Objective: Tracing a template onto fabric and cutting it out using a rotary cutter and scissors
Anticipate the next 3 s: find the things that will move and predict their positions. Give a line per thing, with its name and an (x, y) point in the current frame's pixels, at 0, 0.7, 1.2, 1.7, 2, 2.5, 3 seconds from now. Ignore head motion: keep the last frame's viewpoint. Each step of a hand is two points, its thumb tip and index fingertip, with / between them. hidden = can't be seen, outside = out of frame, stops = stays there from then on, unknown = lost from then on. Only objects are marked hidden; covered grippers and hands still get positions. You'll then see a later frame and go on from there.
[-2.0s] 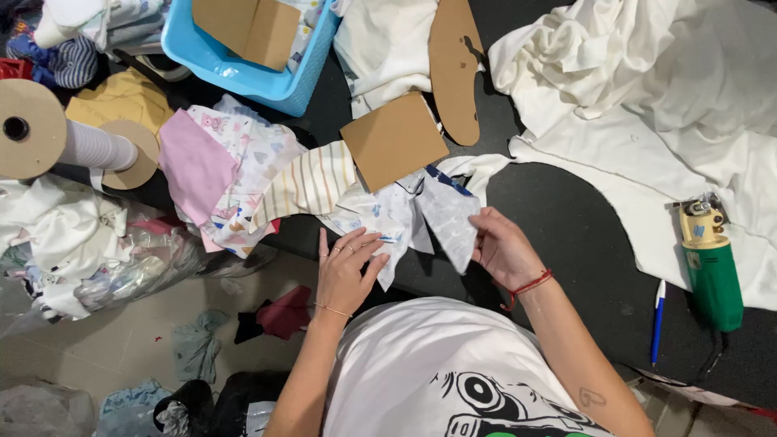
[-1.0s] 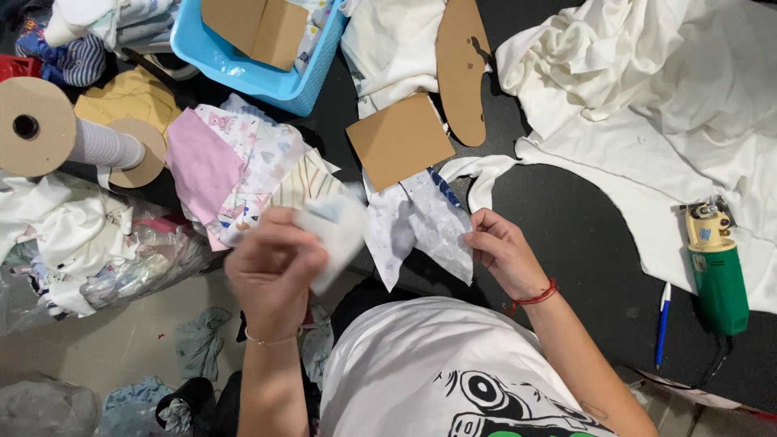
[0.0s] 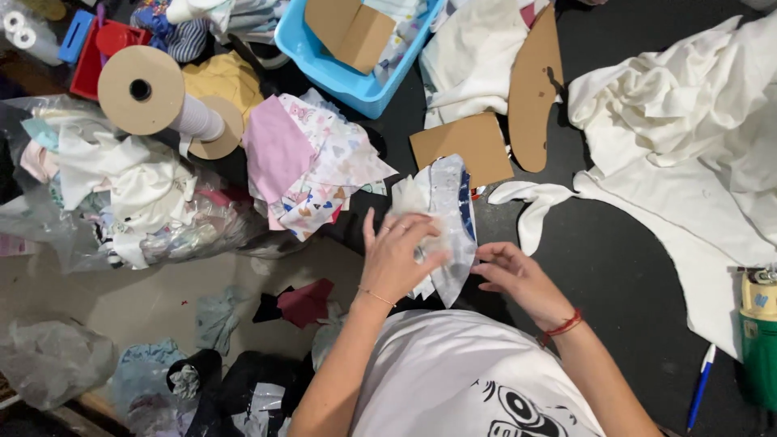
striped cream fabric piece: (413, 212) (430, 184) (430, 184) (430, 184) (430, 184) (430, 184) hidden
pale pink patterned fabric piece: (346, 160) (335, 141) (461, 241) (430, 237) (430, 238) (435, 235) (436, 270)
heart-print fabric piece: (313, 211) (313, 211) (313, 211) (341, 188) (355, 209) (365, 213) (365, 213)
mint cat-print fabric piece: (374, 187) (374, 187) (374, 187) (374, 187) (374, 187) (370, 170) (490, 218)
left hand: (448, 255)/(436, 236) (303, 121)/(312, 122) (404, 197)/(416, 188) (347, 200)/(317, 169) (371, 226)/(369, 218) (342, 175)/(326, 170) (414, 200)/(415, 193)
right hand: (478, 270)/(477, 253) (495, 261)/(489, 251) (485, 285)/(505, 202) (462, 279)/(459, 254) (470, 273)/(465, 256) (473, 276)/(469, 255) (526, 258)/(478, 220)

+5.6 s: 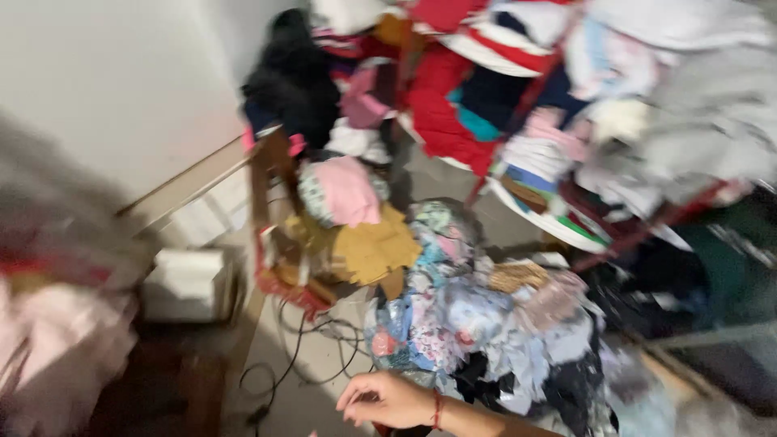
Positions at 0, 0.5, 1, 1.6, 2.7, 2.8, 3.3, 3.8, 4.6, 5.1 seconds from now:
right hand: (347, 411)/(341, 409) outside outside outside outside outside outside outside outside outside

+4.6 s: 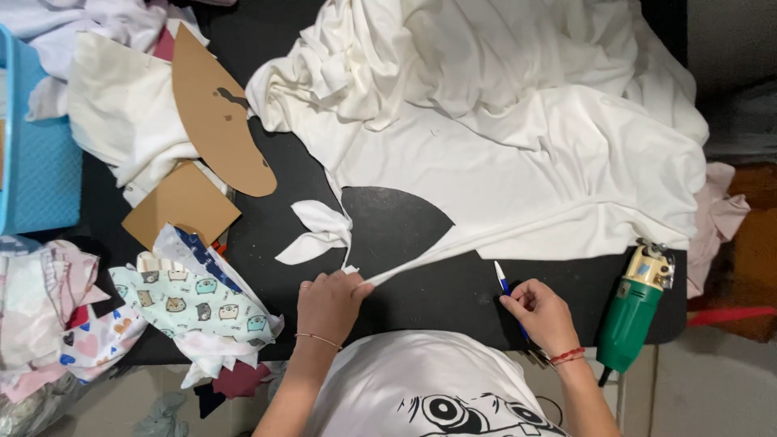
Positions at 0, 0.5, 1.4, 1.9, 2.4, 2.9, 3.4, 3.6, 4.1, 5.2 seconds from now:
orange-handled scissors: (220, 244) (226, 236) (235, 224) (307, 264) (431, 281) (497, 327) (454, 291) (444, 292) (364, 229) (332, 273)
small white fabric scrap: (321, 233) (321, 233) (321, 233) (321, 233) (321, 233) (321, 233) (321, 233) (319, 245) (318, 263) hidden
left hand: (377, 286)/(354, 296) (228, 258)/(225, 246) (243, 225)/(227, 226) (284, 258)/(304, 245) (428, 255)/(446, 256) (419, 259)/(408, 260) (417, 282)/(414, 280) (391, 271)/(387, 267) (340, 269)/(336, 266) (179, 306)/(161, 293)
right hand: (502, 302)/(512, 302) (427, 298)/(429, 289) (377, 304)/(372, 291) (379, 278)/(360, 263) (421, 340)/(421, 277) (496, 348)/(486, 353) (450, 318)/(444, 311) (441, 318)/(435, 311) (363, 254)/(377, 250) (351, 298)/(337, 267)

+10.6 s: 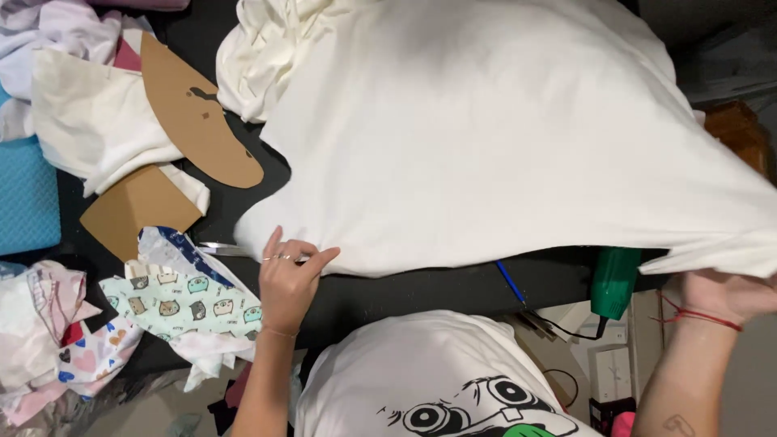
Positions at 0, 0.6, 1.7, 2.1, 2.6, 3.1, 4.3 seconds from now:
blue and white pen: (510, 279) (510, 279) (510, 279) (510, 279) (510, 266) (487, 229) (486, 186)
curved cardboard template: (189, 117) (189, 117) (189, 117) (189, 117) (189, 117) (195, 111) (393, 180)
large white fabric: (474, 134) (472, 147) (429, 65) (434, 72) (419, 79) stops
left hand: (311, 249)/(336, 251) (351, 288)/(356, 289) (305, 173)/(313, 181) (379, 175)/(379, 160) (260, 224)/(242, 205) (210, 159)/(168, 157) (362, 187)/(369, 175)

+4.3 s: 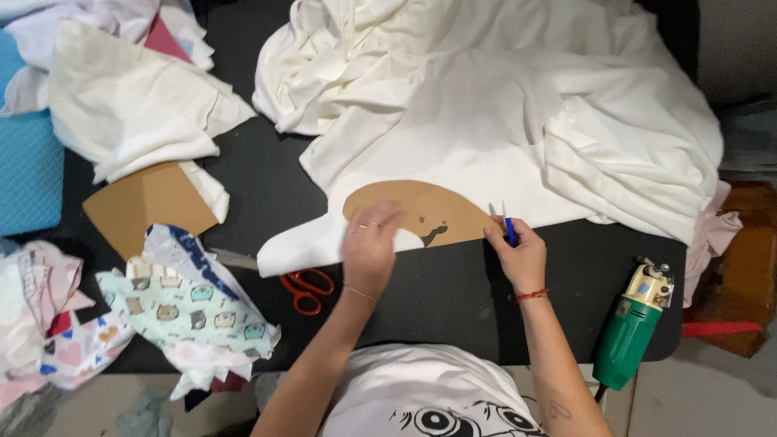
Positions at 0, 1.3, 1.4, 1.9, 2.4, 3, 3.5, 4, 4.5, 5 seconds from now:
green electric rotary cutter: (633, 325) (633, 325) (633, 325) (633, 325) (633, 325) (633, 325) (633, 325) (633, 325) (635, 320) (635, 354)
blue and white pen: (509, 227) (524, 221) (505, 212) (364, 185) (431, 180) (548, 255) (388, 221) (480, 271) (525, 304) (525, 304)
curved cardboard template: (419, 209) (414, 206) (412, 204) (419, 205) (409, 201) (413, 208) (415, 204) (414, 210) (274, 135) (210, 180)
left hand: (392, 221)/(402, 210) (424, 239)/(418, 208) (423, 239)/(418, 207) (426, 239)/(411, 226) (421, 240)/(415, 212) (412, 236)/(410, 209) (353, 199)/(365, 203) (359, 212)/(362, 197) (222, 191)/(216, 185) (383, 253)/(387, 228)
right hand: (486, 229)/(495, 220) (505, 214)/(503, 213) (498, 199)/(480, 203) (346, 197)/(351, 197) (416, 184)/(415, 179) (526, 245)/(526, 241) (370, 224)/(365, 219) (467, 267)/(461, 267) (600, 319)/(664, 318) (656, 352)/(630, 334)

